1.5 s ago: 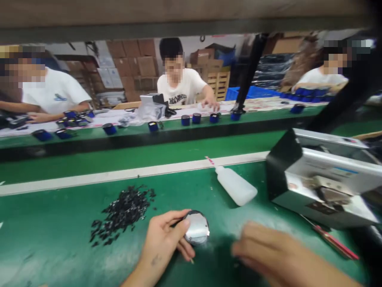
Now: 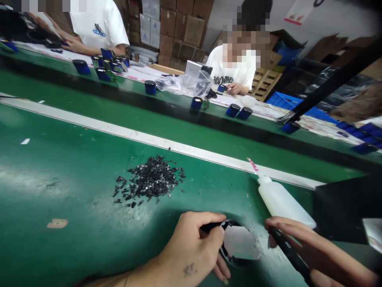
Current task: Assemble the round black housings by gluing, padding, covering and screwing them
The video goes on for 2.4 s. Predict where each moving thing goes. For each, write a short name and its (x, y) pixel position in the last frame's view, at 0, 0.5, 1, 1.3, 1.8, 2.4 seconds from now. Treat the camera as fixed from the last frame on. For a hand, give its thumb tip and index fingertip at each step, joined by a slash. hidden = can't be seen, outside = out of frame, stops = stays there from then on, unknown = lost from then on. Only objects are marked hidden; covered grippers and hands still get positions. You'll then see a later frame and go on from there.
round black cover: (271, 258) (318, 271) (279, 261) (275, 261) (272, 264) (275, 261)
left hand: (225, 229)/(225, 216) (226, 228)/(223, 216) (233, 227)/(222, 217) (227, 222)/(224, 217) (228, 221)/(222, 215) (230, 225)/(224, 216)

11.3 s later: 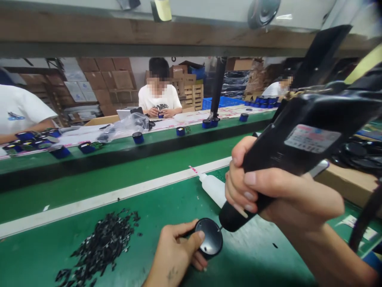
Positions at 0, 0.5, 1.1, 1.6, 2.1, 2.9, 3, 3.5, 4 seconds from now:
black electric screwdriver: (286, 155) (283, 194) (341, 132) (320, 135) (243, 161) (210, 165) (212, 167) outside (352, 128)
right hand: (238, 176)/(239, 163) (219, 239)/(221, 216) (312, 124)/(320, 126) (298, 113)/(302, 125) (197, 184)/(203, 167) (196, 190)/(190, 173) (196, 194)/(194, 179) (295, 140)/(310, 136) (323, 106)/(327, 120)

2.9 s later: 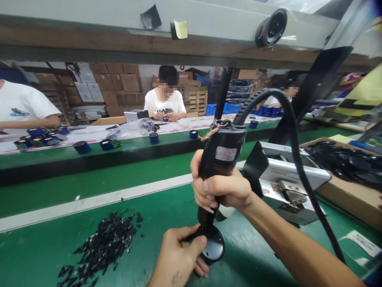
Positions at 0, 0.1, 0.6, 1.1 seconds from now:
black electric screwdriver: (218, 171) (220, 173) outside (352, 145)
right hand: (204, 193)/(199, 178) (204, 197)/(203, 183) (297, 154)/(311, 151) (325, 123)/(329, 136)

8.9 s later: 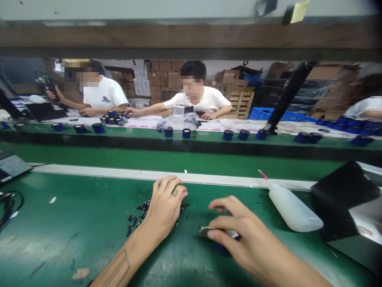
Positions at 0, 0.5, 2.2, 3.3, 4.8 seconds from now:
round black housing with battery: (226, 243) (233, 247) (235, 240) (236, 251) (227, 274)
round silver-backed circuit board: (208, 231) (234, 237) (240, 262) (245, 238) (238, 268)
left hand: (184, 193)/(189, 196) (216, 212)/(218, 219) (228, 229)/(216, 257) (230, 220)/(226, 245) (229, 258)/(235, 244)
right hand: (211, 227)/(205, 235) (238, 232)/(230, 242) (245, 243)/(236, 244) (256, 253)/(244, 241) (246, 282)/(234, 273)

